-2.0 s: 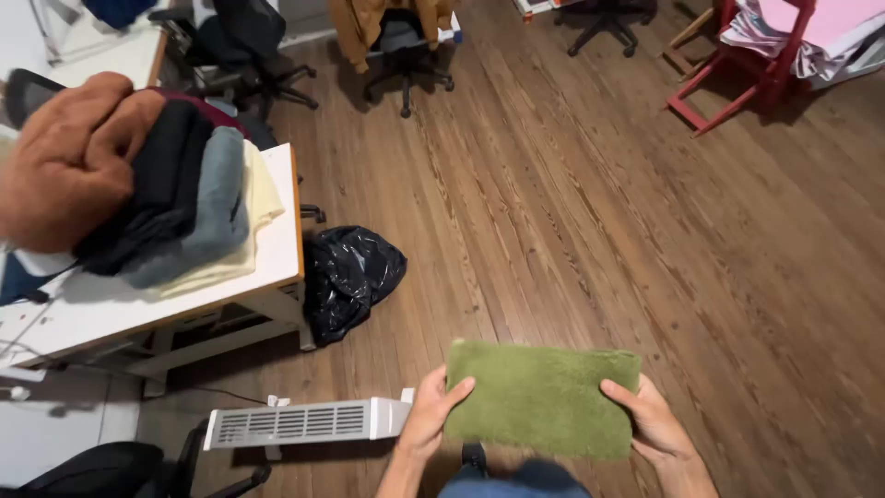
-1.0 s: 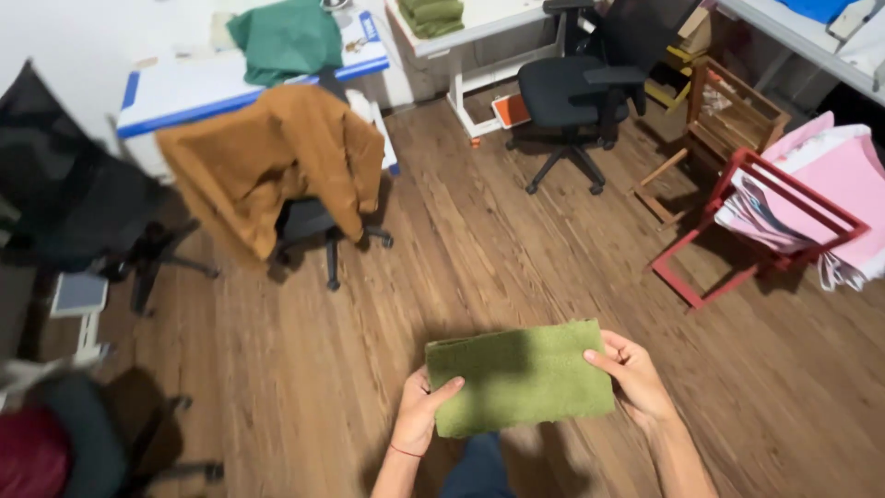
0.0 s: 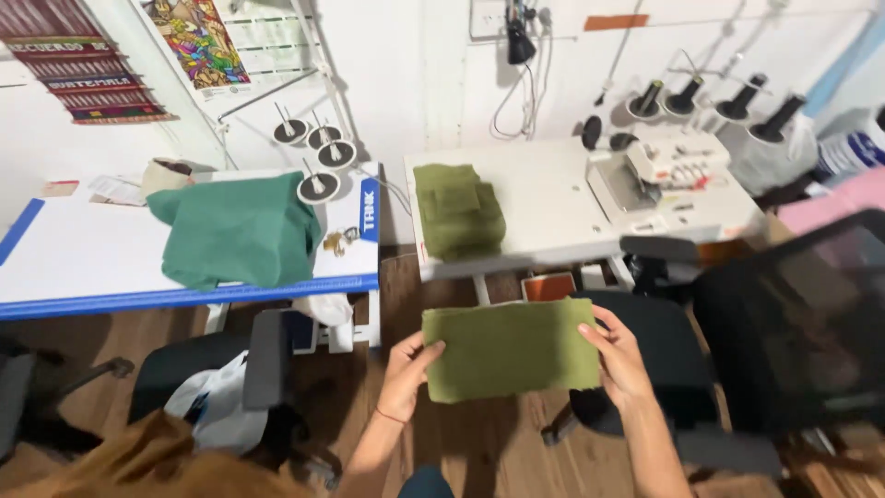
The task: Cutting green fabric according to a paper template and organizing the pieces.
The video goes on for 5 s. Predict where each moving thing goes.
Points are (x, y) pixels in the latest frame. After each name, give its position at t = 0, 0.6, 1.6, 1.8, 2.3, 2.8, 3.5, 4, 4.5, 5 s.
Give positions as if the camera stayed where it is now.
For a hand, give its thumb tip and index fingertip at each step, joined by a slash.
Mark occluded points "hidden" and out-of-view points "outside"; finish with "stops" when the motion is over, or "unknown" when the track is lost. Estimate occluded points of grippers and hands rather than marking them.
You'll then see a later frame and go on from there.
rectangular green fabric piece: (512, 350) (462, 169) (453, 143) (447, 158) (450, 163) (453, 159) hidden hidden hidden hidden
left hand: (441, 346)/(448, 336) (418, 169)/(423, 169) (457, 158)/(442, 137) (468, 188)/(453, 164) (469, 202)/(455, 172) (476, 195)/(466, 168) (612, 491)/(641, 461) outside outside unknown
right hand: (581, 328)/(580, 308) (503, 155)/(507, 154) (465, 157)/(477, 140) (460, 189)/(467, 170) (461, 196)/(470, 173) (548, 199)/(571, 185) outside outside outside unknown

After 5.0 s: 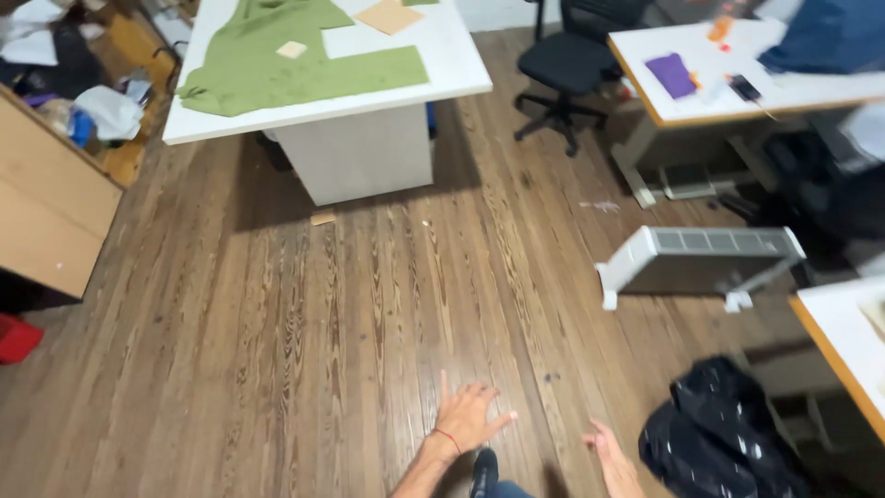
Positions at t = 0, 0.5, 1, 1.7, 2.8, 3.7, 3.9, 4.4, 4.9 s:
square brown paper template: (389, 15) (389, 15) (389, 15) (382, 38) outside outside stops
left hand: (514, 418)/(496, 393) (451, 188)/(441, 191) (441, 28)/(435, 30) (380, 40)/(371, 46) outside outside outside outside outside
right hand: (604, 438)/(594, 423) (536, 177)/(527, 179) (581, 125)/(570, 139) outside outside outside outside outside outside

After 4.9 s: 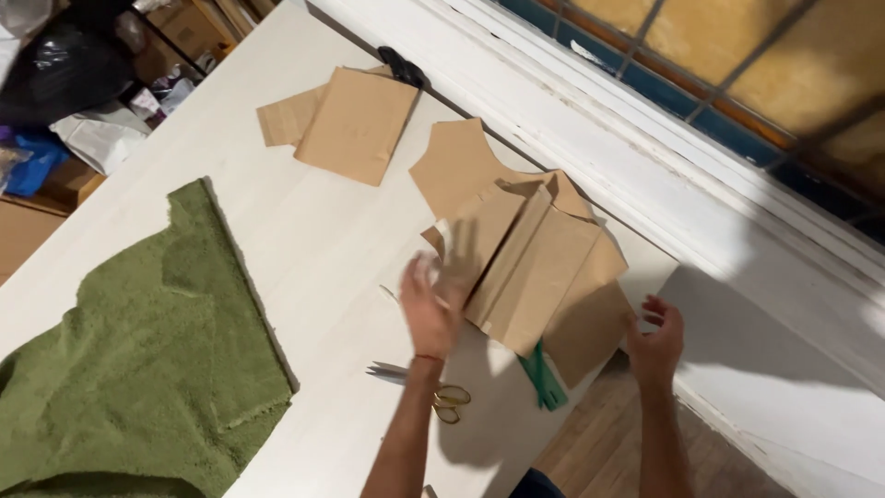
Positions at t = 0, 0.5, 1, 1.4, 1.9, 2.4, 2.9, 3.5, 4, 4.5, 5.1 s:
large creased brown paper template: (536, 277) (527, 237) (489, 226) (493, 234) (472, 226) (472, 221) (481, 213) stops
curved brown paper template: (588, 335) (587, 335) (652, 310) (653, 312) (654, 270) (596, 282) (609, 273) stops
angular brown paper template: (599, 266) (599, 266) (599, 266) (576, 262) (529, 233) (535, 211) (571, 250) (568, 274) (534, 259) stops
small white-edged paper template: hidden hidden (598, 446) (598, 446) (598, 446) (598, 446) (598, 446) (584, 394) (571, 324) (563, 280) (365, 481)
left hand: (460, 285)/(430, 254) (543, 282)/(549, 261) (510, 293)/(518, 252) (542, 306)/(535, 273) (497, 270)/(496, 261) (491, 252)/(487, 245) (541, 343)/(568, 283) (561, 342)/(556, 306) (554, 328)/(552, 300) (411, 347)/(396, 330) (248, 374)/(233, 367)
right hand: (628, 307)/(640, 300) (603, 323)/(625, 324) (683, 327)/(693, 316) (703, 332)/(703, 312) (716, 311)/(721, 293) (659, 296)/(658, 293) (668, 299)/(605, 284) (576, 348)/(583, 325) unknown

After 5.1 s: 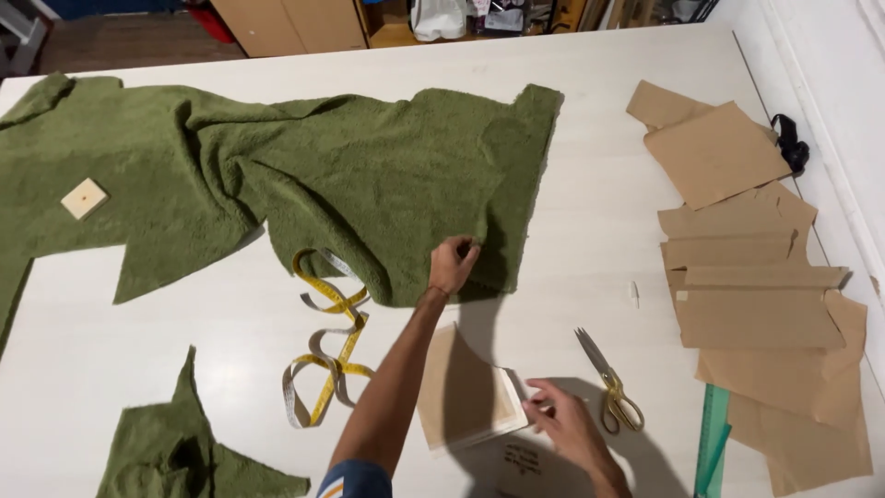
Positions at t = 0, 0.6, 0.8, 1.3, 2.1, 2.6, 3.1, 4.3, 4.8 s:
gold-handled scissors: (610, 383) (610, 379) (607, 380) (581, 290) (497, 176) (484, 168) (469, 169) (589, 317) (597, 292)
large green fabric sheet: (277, 180) (277, 180) (277, 180) (277, 180) (314, 175) (305, 183) (298, 186) (273, 173) (273, 173)
small green fabric offcut: hidden hidden hidden hidden hidden hidden hidden (430, 235) (272, 323)
left hand: (475, 249)/(467, 235) (371, 295)/(380, 292) (377, 260)/(372, 246) (521, 158)/(498, 130) (474, 164)/(471, 173) (464, 175)/(461, 183) (453, 189)/(446, 200) (418, 244)/(430, 224) (261, 357)/(249, 329)
right hand: (529, 405)/(531, 383) (619, 423)/(628, 399) (622, 417)/(634, 394) (586, 314)/(570, 319) (512, 179)/(509, 216) (493, 175)/(492, 205) (481, 173)/(486, 200) (578, 343)/(597, 343) (589, 319)/(606, 324)

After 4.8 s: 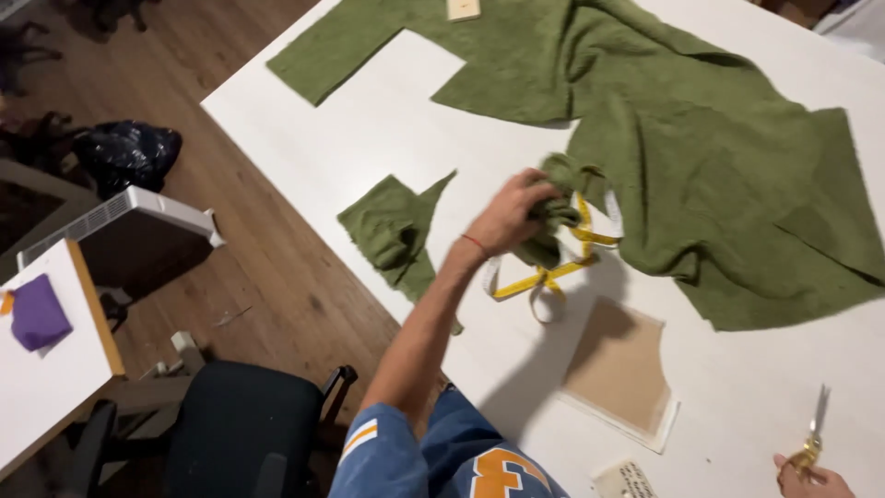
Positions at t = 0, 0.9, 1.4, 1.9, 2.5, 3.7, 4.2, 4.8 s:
large green fabric sheet: (636, 104) (636, 104) (636, 104) (636, 104) (636, 104) (598, 120) (611, 119) (636, 118)
small green fabric offcut: (556, 205) (407, 214) (392, 192) (381, 173) (366, 146) stops
pointed green fabric scrap: (397, 235) (422, 250) (399, 209) (396, 189) (377, 183) (383, 160) stops
left hand: (540, 223)/(556, 196) (367, 260)/(395, 201) (370, 238)/(374, 198) (356, 235)/(364, 178) (359, 194)/(361, 155) (466, 126)/(474, 117) (585, 141)/(596, 126) (651, 130)/(661, 104)
right hand: (770, 450)/(785, 472) (422, 298)/(448, 290) (359, 224)/(377, 214) (350, 218)/(362, 193) (501, 262)/(507, 252) (844, 331)/(860, 352) (873, 253)/outside outside

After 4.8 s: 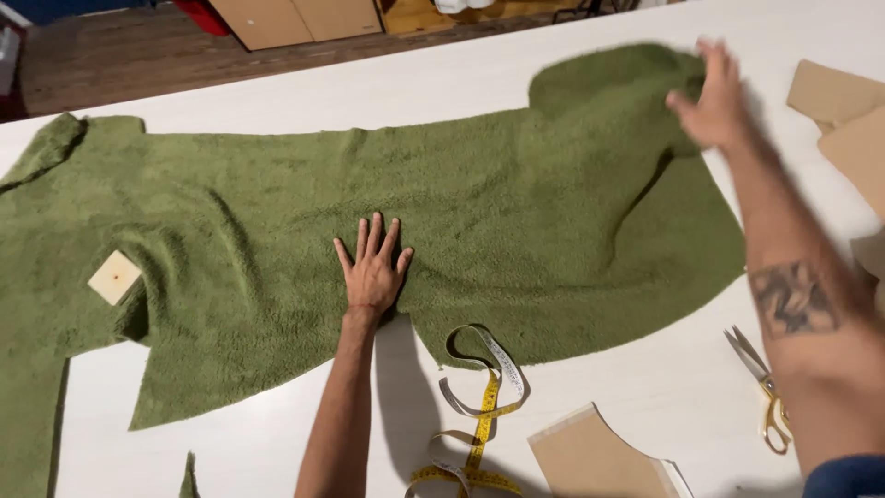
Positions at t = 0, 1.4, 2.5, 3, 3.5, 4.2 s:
large green fabric sheet: (387, 228) (223, 289) (94, 291) (150, 243) (248, 219) (234, 230)
left hand: (410, 250)/(395, 218) outside outside outside outside (27, 328)/(30, 279)
right hand: (669, 100)/(701, 45) (432, 410)/(446, 368) outside (1, 337)/(34, 313) (90, 212)/(105, 193) (23, 324)/(26, 294)

